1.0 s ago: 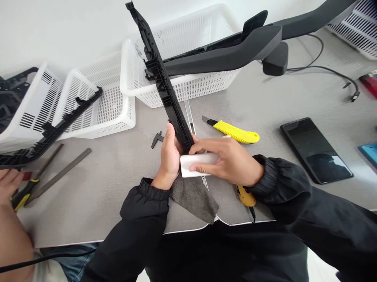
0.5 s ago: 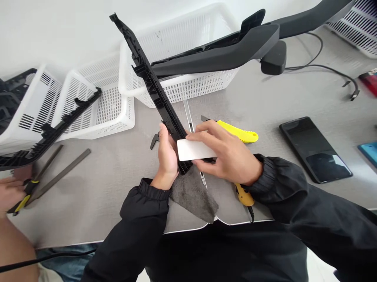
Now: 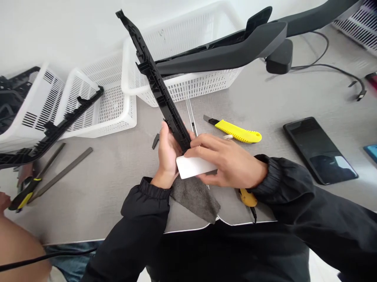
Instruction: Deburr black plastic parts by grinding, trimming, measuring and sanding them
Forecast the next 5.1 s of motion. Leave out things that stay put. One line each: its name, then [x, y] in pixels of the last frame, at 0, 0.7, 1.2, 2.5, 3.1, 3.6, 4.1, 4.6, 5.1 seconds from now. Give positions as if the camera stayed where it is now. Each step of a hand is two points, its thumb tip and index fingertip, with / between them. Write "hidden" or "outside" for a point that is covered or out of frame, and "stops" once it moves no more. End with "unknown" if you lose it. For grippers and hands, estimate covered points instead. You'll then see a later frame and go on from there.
long black ribbed plastic part: [157, 86] [149, 89] [151, 89] [159, 83] [155, 88] [163, 86] [167, 86] [165, 84] [162, 87]
white and pale green sanding block: [197, 165] [199, 157] [197, 161] [200, 152] [205, 146] [202, 160] [203, 158] [202, 165] [200, 171]
left hand: [162, 117]/[185, 125] [156, 114]/[182, 121] [157, 114]/[184, 123] [161, 113]/[188, 124] [159, 114]/[186, 123] [163, 113]/[191, 125] [167, 114]/[193, 125] [165, 114]/[192, 125] [163, 113]/[189, 124]
right hand: [199, 168]/[186, 157] [196, 170]/[185, 154] [196, 168]/[186, 152] [196, 165]/[186, 146] [204, 155]/[193, 141] [195, 161]/[202, 155] [194, 155]/[205, 151] [194, 164]/[203, 162] [193, 168]/[204, 164]

